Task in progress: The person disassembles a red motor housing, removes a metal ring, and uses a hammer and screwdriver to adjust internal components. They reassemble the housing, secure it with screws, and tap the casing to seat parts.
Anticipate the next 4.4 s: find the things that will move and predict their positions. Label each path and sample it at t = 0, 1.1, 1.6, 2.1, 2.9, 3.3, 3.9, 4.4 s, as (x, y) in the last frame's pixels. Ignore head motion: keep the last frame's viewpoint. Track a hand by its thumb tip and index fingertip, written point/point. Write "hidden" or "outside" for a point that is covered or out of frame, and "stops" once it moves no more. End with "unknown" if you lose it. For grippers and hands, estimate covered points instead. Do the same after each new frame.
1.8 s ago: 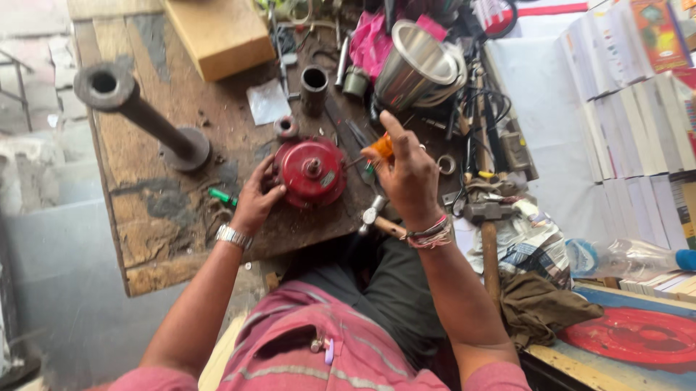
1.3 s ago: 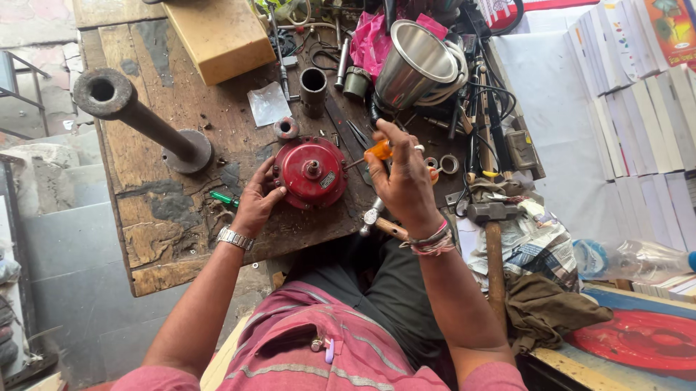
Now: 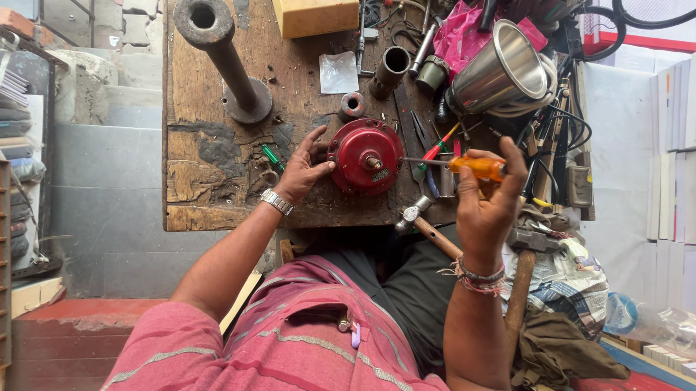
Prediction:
orange-handled screwdriver: (459, 165) (468, 168) (464, 172) (461, 173) (464, 174) (385, 147) (355, 131) (347, 133)
left hand: (334, 165)/(325, 126) (330, 161)/(324, 135) (278, 115)/(273, 110) (296, 119)/(294, 119) (316, 148)/(314, 134) (335, 161)/(329, 133) (337, 164)/(338, 139) (335, 163)/(329, 137)
right hand: (465, 167)/(505, 140) (473, 176)/(516, 156) (469, 179)/(510, 159) (464, 180)/(503, 160) (465, 183)/(507, 162) (388, 155)/(414, 118) (344, 137)/(359, 96) (344, 140)/(340, 102)

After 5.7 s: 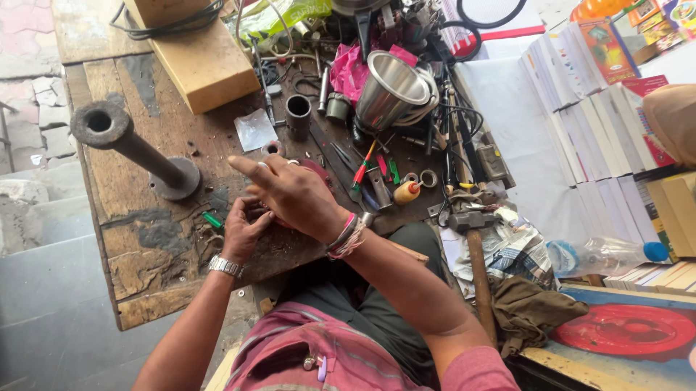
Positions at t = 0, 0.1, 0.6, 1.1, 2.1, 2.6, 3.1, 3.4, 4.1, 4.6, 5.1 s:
orange-handled screwdriver: hidden hidden hidden (269, 186) (427, 181) (333, 181) (315, 178) stops
red motor housing: (308, 177) (308, 177) (308, 177) (308, 177) (308, 177) (297, 194) stops
short thick metal sleeve: (272, 149) (272, 149) (272, 149) (272, 149) (272, 149) (272, 149) (272, 149) (272, 149) (272, 148) (278, 162) (300, 182)
ball-peen hammer with wooden handle: (389, 242) (389, 242) (389, 242) (389, 242) (389, 242) (389, 242) (389, 242) (389, 242) (389, 242) (389, 242) (375, 239)
left hand: (273, 210)/(264, 196) (273, 209)/(264, 197) (270, 209)/(261, 196) (270, 207)/(262, 194) (272, 208)/(257, 192) (301, 188)/(298, 178) (310, 202)/(281, 167) (277, 175)/(254, 153) (288, 152)/(270, 128) (295, 173)/(265, 133) (312, 194)/(298, 167)
right hand: (257, 190)/(235, 157) (262, 189)/(244, 158) (256, 192)/(239, 164) (252, 186)/(240, 151) (403, 194)/(423, 185) (342, 209)/(340, 197) (368, 240)/(370, 225) (365, 247)/(367, 232) (308, 201)/(299, 187) (295, 184)/(316, 155) (393, 257)/(397, 243)

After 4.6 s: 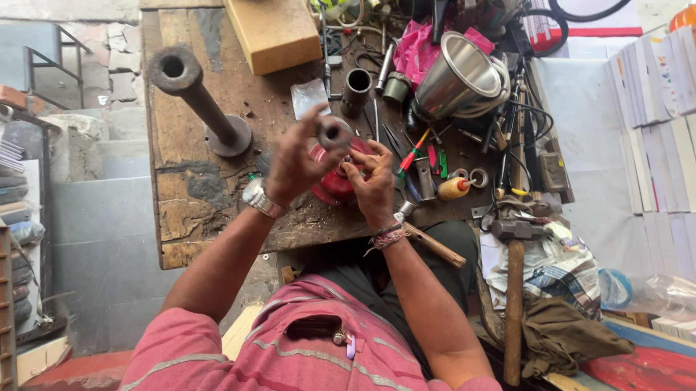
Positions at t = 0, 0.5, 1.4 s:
short thick metal sleeve: (333, 136) (347, 160) (349, 159)
ball-peen hammer with wooden handle: (420, 236) (413, 231) (560, 212)
left hand: (345, 150)/(323, 105) (356, 175)/(346, 145) (359, 175)/(347, 147)
right hand: (342, 161)/(367, 135) (426, 252)/(432, 240) (436, 203)/(444, 182)

